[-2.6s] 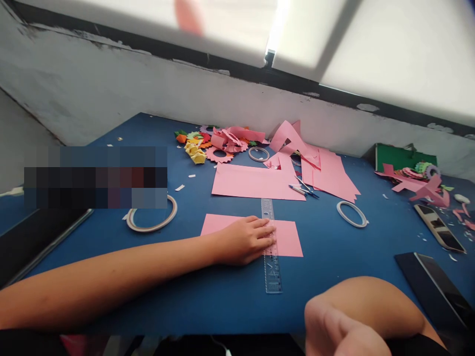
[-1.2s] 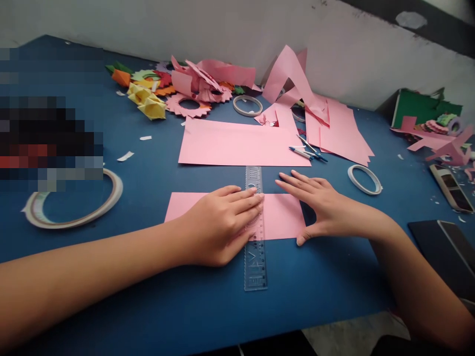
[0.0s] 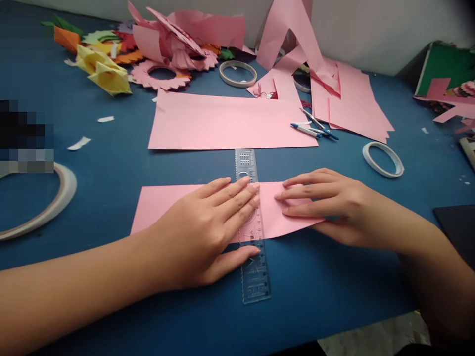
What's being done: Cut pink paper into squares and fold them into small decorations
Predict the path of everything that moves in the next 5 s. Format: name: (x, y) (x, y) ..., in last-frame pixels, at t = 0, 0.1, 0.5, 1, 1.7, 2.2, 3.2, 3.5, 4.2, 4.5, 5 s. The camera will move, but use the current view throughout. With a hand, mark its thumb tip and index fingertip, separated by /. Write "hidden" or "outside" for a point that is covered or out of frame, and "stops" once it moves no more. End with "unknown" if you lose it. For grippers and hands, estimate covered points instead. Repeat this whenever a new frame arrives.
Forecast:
clear plastic ruler: (251, 223) (251, 224) (251, 224) (252, 225) (251, 228) (252, 223) (184, 235) (185, 235) (205, 227) stops
pink paper strip: (232, 211) (231, 211) (230, 212) (226, 214) (189, 206) (183, 204) (210, 217) (211, 216) (230, 213) stops
small pink paper square: hidden hidden hidden hidden (267, 193) (250, 132) (245, 206) (243, 206) (264, 198) stops
left hand: (255, 246)/(262, 201) (254, 246)/(263, 201) (254, 247)/(259, 197) (257, 247)/(257, 200) (258, 252)/(247, 206) (259, 251)/(254, 197) (189, 258)/(194, 207) (191, 257)/(194, 208) (204, 251)/(222, 198) (205, 248)/(223, 197) (208, 253)/(222, 197)
right hand: (305, 220)/(282, 217) (304, 216)/(284, 215) (306, 214)/(282, 215) (301, 213)/(296, 211) (263, 185)/(272, 185) (252, 106)/(260, 127) (248, 242)/(248, 226) (257, 227)/(240, 218) (289, 228)/(265, 215) (287, 226)/(263, 215) (286, 225)/(263, 213)

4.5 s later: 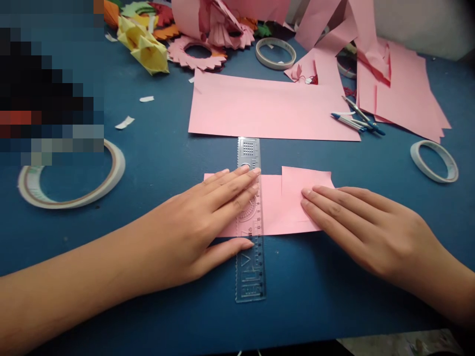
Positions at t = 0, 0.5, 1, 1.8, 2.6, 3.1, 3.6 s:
clear plastic ruler: (249, 217) (251, 218) (252, 217) (252, 218) (252, 220) (195, 229) (149, 230)
pink paper strip: (269, 205) (269, 204) (270, 205) (270, 205) (242, 214) (210, 234) (237, 227)
small pink paper square: (305, 193) (306, 192) (306, 193) (305, 193) (285, 152) (238, 212) (254, 208)
left hand: (246, 237)/(264, 189) (248, 242)/(262, 188) (249, 243)/(262, 188) (251, 247)/(261, 188) (255, 246)/(257, 192) (191, 216)/(217, 204) (222, 242)/(247, 208)
right hand: (331, 224)/(302, 211) (331, 223)/(303, 209) (333, 224)/(304, 210) (319, 208)/(309, 208) (278, 132)/(286, 144) (260, 227)/(251, 217) (272, 221)/(260, 207)

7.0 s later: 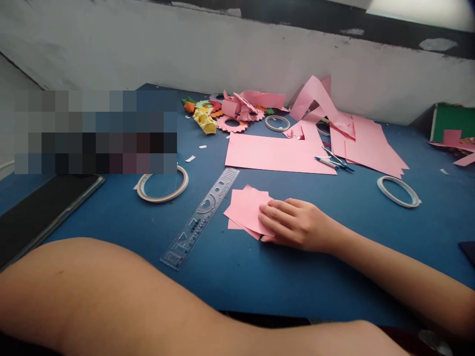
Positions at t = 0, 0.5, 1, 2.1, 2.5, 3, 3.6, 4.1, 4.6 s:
pink paper strip: (248, 214) (248, 213) hidden (262, 213) (262, 214) (264, 213) (266, 212) stops
right hand: (263, 241)/(260, 219) (264, 241)/(260, 218) (269, 238)/(273, 214) (271, 229)/(269, 213) (267, 233)/(270, 213) (281, 221)/(275, 212) (286, 221)/(275, 213) (281, 220)/(281, 215) (274, 223)/(279, 217)

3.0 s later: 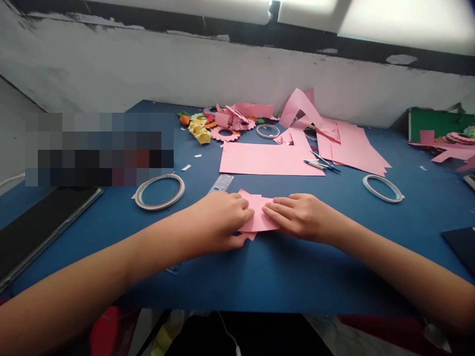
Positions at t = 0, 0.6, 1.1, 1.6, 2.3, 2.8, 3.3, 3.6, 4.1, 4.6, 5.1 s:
pink paper strip: (257, 215) (259, 213) (258, 211) (258, 211) (258, 213) (258, 211) (258, 211) (259, 210) (259, 210) (260, 206) (260, 190)
left hand: (243, 236)/(243, 226) (243, 229)/(244, 222) (250, 226)/(240, 223) (249, 223)/(239, 225) (247, 233)/(239, 226) (241, 227)/(242, 225) (241, 221)/(243, 220) (243, 217)/(240, 221) (245, 217)/(239, 221) (250, 221)/(242, 221) (266, 198)/(265, 192)
right hand: (273, 221)/(268, 213) (277, 220)/(268, 213) (273, 220)/(273, 215) (267, 223)/(272, 217) (262, 234)/(266, 216) (264, 228)/(263, 217) (272, 225)/(278, 223) (277, 223)/(281, 225) (274, 227)/(281, 227) (271, 218)/(276, 221) (275, 201)/(275, 187)

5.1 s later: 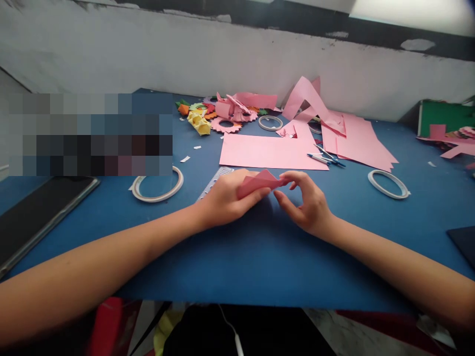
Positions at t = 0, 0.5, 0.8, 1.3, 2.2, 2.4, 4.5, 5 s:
pink paper strip: (261, 183) (267, 186) (274, 172) (274, 171) (282, 202) (280, 200) hidden (350, 156)
left hand: (268, 191)/(266, 186) (263, 182)/(262, 164) (259, 174)/(260, 161) (256, 174)/(260, 173) (263, 198)/(263, 205) (258, 191)/(263, 198) (239, 181)/(237, 163) (239, 181)/(237, 161)
right hand: (277, 195)/(278, 180) (274, 196)/(274, 191) (282, 187)/(282, 181) (279, 187)/(282, 177) (267, 212)/(274, 212) (271, 213)/(280, 210) unknown

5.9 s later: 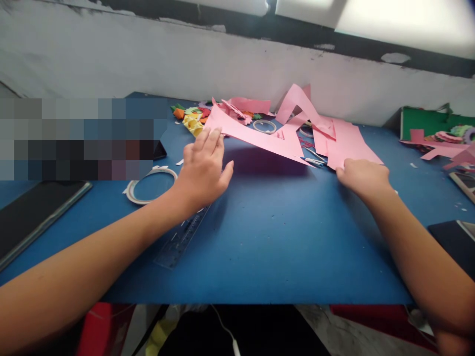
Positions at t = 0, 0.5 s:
large pink paper sheet: (257, 138) (242, 103)
left hand: (232, 162)/(226, 134) (228, 149)/(209, 105)

